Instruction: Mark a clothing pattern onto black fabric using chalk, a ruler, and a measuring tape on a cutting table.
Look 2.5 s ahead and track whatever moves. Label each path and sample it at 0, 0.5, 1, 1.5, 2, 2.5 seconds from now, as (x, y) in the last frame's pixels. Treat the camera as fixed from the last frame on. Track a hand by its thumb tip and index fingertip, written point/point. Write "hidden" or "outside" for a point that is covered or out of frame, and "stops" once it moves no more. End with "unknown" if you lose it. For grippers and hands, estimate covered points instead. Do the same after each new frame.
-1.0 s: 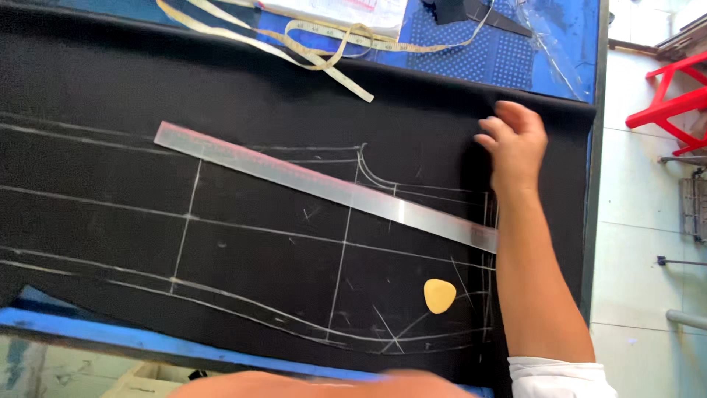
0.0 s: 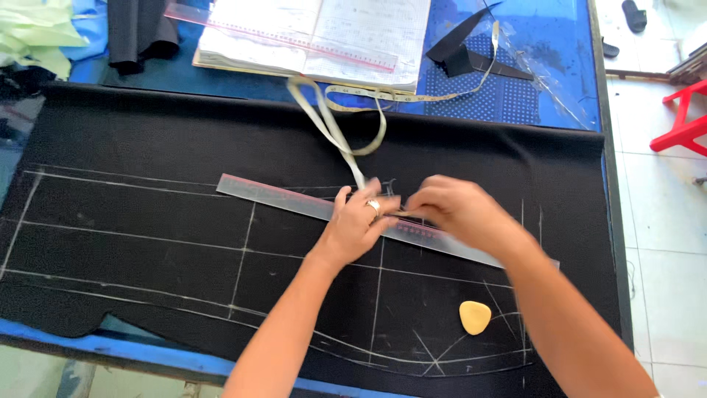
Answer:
white measuring tape: (348, 144) (254, 243) (349, 286) (371, 304) (361, 338) (355, 324)
long translucent ruler with pink edge: (387, 228) (387, 228) (387, 228) (387, 228) (387, 220) (397, 216)
left hand: (395, 219)/(395, 196) (93, 275)/(94, 278) unknown
right hand: (420, 208)/(413, 209) (573, 180)/(567, 179) (478, 170)/(470, 159) (389, 232)/(393, 217) (422, 237)/(427, 219) (435, 231)/(437, 229)

